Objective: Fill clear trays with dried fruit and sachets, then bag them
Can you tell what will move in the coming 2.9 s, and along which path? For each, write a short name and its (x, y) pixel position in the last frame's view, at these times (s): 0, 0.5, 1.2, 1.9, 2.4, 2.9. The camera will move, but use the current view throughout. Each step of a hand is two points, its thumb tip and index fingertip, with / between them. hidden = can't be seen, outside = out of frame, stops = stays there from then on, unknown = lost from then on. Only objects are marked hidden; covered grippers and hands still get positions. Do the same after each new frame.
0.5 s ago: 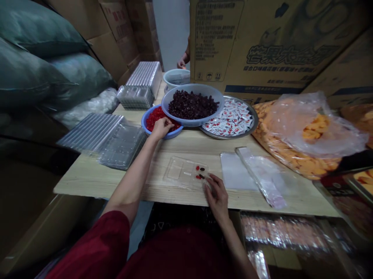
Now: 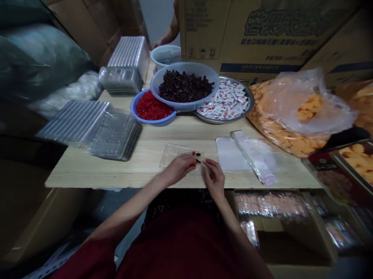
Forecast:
small white and red sachet: hidden hidden hidden (203, 132) (186, 154) (186, 154)
small white and red sachet: hidden hidden hidden (206, 134) (197, 163) (181, 164)
left hand: (196, 167)/(196, 168) (197, 169)/(198, 169) (177, 163)/(180, 162) (201, 132)/(202, 130) (185, 153)/(184, 153) (180, 163)/(184, 159)
right hand: (206, 170)/(204, 164) (210, 164)/(207, 159) (214, 110)/(217, 111) (203, 136)/(203, 138) (198, 160)/(199, 160) (201, 163)/(200, 158)

